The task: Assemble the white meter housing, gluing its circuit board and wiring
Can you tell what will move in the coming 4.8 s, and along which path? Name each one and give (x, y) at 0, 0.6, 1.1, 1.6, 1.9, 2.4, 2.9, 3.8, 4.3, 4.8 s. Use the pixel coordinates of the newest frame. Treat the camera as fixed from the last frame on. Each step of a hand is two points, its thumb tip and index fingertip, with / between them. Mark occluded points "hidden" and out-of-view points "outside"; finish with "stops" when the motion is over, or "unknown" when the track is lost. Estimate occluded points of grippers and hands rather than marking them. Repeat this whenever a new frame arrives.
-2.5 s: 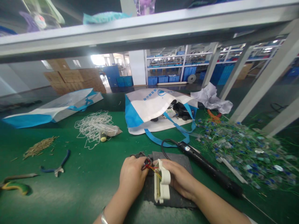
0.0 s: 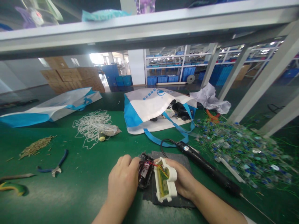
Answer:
white meter housing with circuit board and wired black part: (164, 179) (164, 184) (165, 192) (168, 176) (172, 168) (167, 165) (156, 171) (162, 176) stops
black corded electric screwdriver: (208, 168) (208, 168) (208, 168) (208, 168) (208, 168) (208, 168) (208, 168) (211, 168) (212, 159) (228, 127)
left hand: (135, 164)/(139, 162) (149, 171)/(152, 165) (146, 168)/(148, 165) (140, 160)/(143, 156) (151, 177)/(154, 158) (138, 169)/(145, 155) (134, 163)/(143, 153) (164, 200)/(155, 176) (164, 192)/(157, 172) (166, 192)/(160, 171)
right hand: (163, 161)/(155, 162) (162, 165)/(156, 166) (162, 172)/(156, 173) (167, 157)/(159, 159) (172, 152)/(164, 153) (170, 151)/(164, 150) (167, 176)/(164, 157) (181, 156)/(175, 154) (205, 160)/(198, 149) (204, 135)/(208, 118)

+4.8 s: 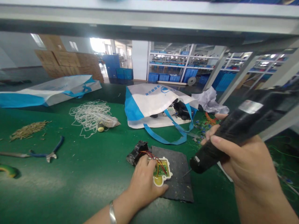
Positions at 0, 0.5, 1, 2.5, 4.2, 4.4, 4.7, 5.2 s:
white meter housing with circuit board and wired black part: (160, 170) (160, 172) (161, 172) (161, 173) (161, 176) (161, 176) (160, 169) (152, 158)
black corded electric screwdriver: (234, 129) (224, 147) (221, 148) (216, 138) hidden (191, 140) (230, 148) (195, 140)
left hand: (163, 185)/(159, 165) (161, 182)/(159, 168) (161, 183)/(158, 168) (163, 183)/(159, 169) (164, 186)/(161, 172) (164, 186)/(162, 171) (161, 180)/(156, 167) (155, 162)/(150, 156)
right hand: (213, 134)/(219, 118) (189, 150)/(201, 132) (186, 153)/(197, 133) (184, 150)/(189, 143) unknown

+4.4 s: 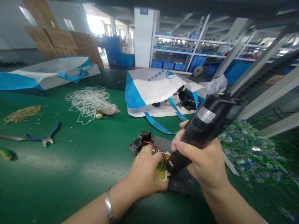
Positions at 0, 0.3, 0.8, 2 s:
white meter housing with circuit board and wired black part: (162, 166) (161, 159) (153, 148) (138, 138)
black corded electric screwdriver: (201, 131) (250, 141) (205, 132) (187, 142)
left hand: (165, 176)/(163, 161) (162, 171)/(158, 157) (157, 153)/(151, 145) (126, 130)/(147, 133)
right hand: (177, 141)/(181, 128) (238, 130)/(250, 110) (189, 126)/(197, 120) (177, 142)/(177, 135)

